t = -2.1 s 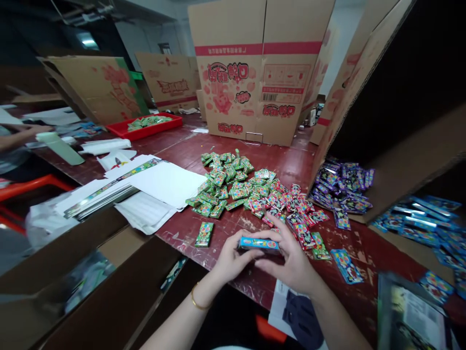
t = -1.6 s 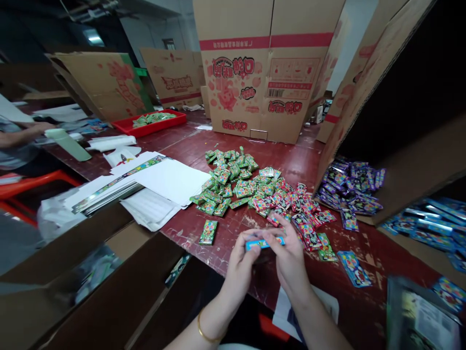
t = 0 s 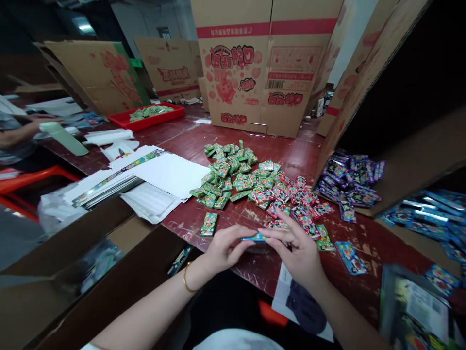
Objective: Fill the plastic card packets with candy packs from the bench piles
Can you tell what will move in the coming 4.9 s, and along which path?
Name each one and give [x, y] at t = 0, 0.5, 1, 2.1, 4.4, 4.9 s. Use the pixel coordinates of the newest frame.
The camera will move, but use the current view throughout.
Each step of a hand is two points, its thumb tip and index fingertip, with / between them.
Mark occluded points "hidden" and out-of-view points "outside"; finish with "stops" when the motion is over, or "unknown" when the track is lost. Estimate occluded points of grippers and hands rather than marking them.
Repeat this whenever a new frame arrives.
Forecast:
filled plastic card packet with blue top edge: [256, 241] [257, 238] [260, 238] [257, 236] outside hidden
black and green plastic card packet: [418, 311] [418, 311] [418, 311] [418, 311] [418, 311] [422, 327]
left hand: [249, 243]/[256, 234] [250, 246]/[259, 236] [249, 238]/[258, 234] [254, 227]/[253, 218] unknown
right hand: [271, 238]/[277, 208] [276, 239]/[276, 218] [274, 244]/[273, 233] [275, 226]/[274, 211] outside [402, 275]/[412, 276]

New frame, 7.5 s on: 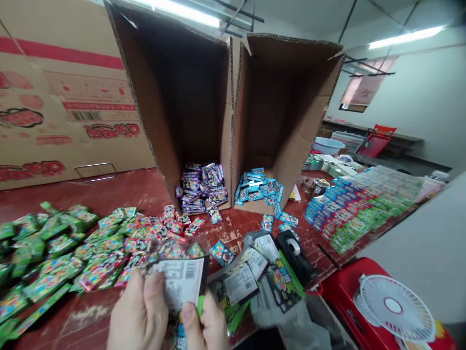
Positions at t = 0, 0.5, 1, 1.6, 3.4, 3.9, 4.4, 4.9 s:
black and green plastic card packet: [181, 297] [147, 332] outside outside hidden outside outside outside
blue candy pack: [288, 220] [289, 220] [271, 232] outside hidden outside [162, 319] [168, 340]
right hand: [171, 317]/[178, 286] [290, 220]/[292, 215] [270, 245]/[273, 237] [158, 341]/outside unknown

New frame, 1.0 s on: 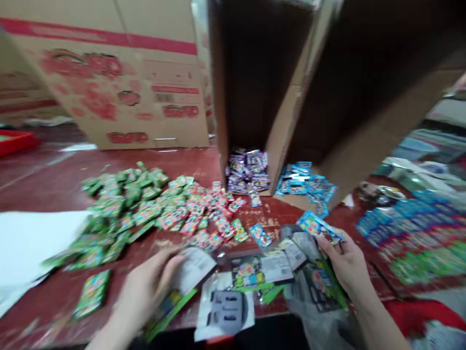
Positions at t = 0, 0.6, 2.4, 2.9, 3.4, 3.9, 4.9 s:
black and green plastic card packet: [178, 287] [166, 333] outside [90, 349] outside outside [175, 303]
blue candy pack: [319, 227] [215, 294] outside outside [217, 273] [220, 289] hidden
left hand: [181, 261]/[182, 253] [178, 280]/[189, 287] outside outside [160, 322]/[174, 319] [176, 314]/[191, 313] [173, 284]/[176, 291]
right hand: [318, 240]/[320, 233] [222, 280]/[214, 285] outside outside/[103, 342] [240, 259]/[242, 248] [225, 269]/[223, 271] [239, 208]/[238, 213]

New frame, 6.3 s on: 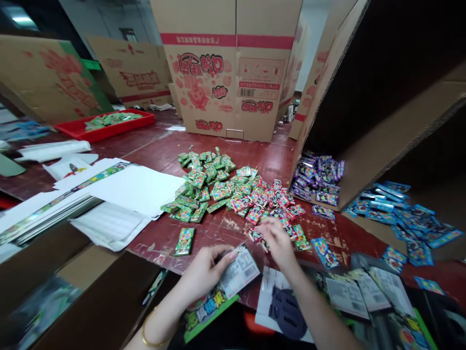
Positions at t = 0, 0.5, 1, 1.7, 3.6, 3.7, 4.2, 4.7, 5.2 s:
black and green plastic card packet: [221, 289] [216, 272] [229, 285] [209, 303] hidden hidden hidden outside outside
red candy pack: hidden [275, 229] [282, 236] [250, 281] hidden hidden hidden hidden [240, 262]
left hand: [238, 254]/[243, 253] [230, 245]/[234, 248] [244, 253]/[247, 259] [229, 234]/[234, 243] unknown
right hand: [258, 230]/[257, 231] [270, 238]/[275, 214] [281, 241]/[288, 224] [252, 268]/[260, 267] unknown

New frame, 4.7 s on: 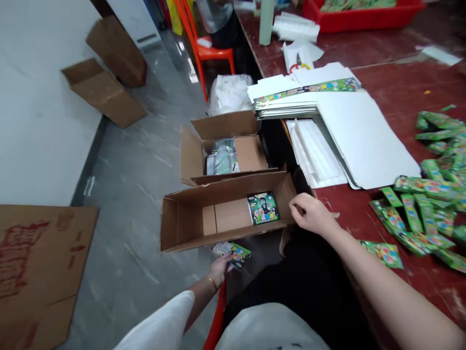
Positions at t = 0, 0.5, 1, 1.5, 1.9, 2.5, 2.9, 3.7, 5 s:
black and green plastic card packet: [232, 255] [334, 341] outside outside outside outside outside outside outside
left hand: [238, 249]/[240, 248] outside/[322, 329] outside outside outside outside outside outside unknown
right hand: [293, 208]/[290, 210] outside/[370, 333] outside outside outside unknown

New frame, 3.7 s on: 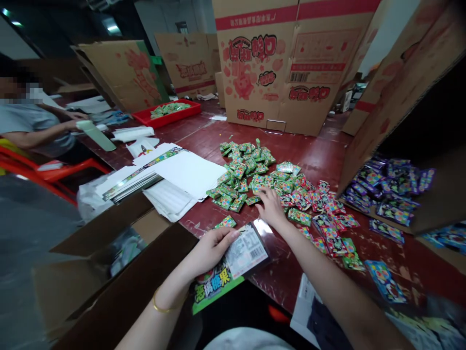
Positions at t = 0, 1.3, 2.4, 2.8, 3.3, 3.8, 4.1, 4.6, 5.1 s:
black and green plastic card packet: [229, 264] [241, 251] [264, 253] [274, 270] [280, 266] [285, 257] [286, 247] [284, 242] [278, 237]
green candy pack: hidden hidden [345, 254] [332, 254] [333, 251] [331, 229] [311, 220] [288, 229] [282, 221]
left hand: [239, 234]/[237, 249] [240, 273]/[241, 282] [276, 242]/[277, 230] [296, 255]/[299, 245] [300, 251]/[301, 245] [302, 237]/[299, 231] [293, 230]/[287, 226] [271, 240]/[278, 229] [266, 225]/[272, 222]
right hand: [258, 202]/[256, 196] [252, 197]/[245, 192] [342, 247]/[334, 236] [345, 247]/[344, 239] [336, 253]/[348, 239] [335, 230]/[342, 220] [323, 238]/[323, 224] [299, 240]/[295, 227] [292, 230]/[298, 217]

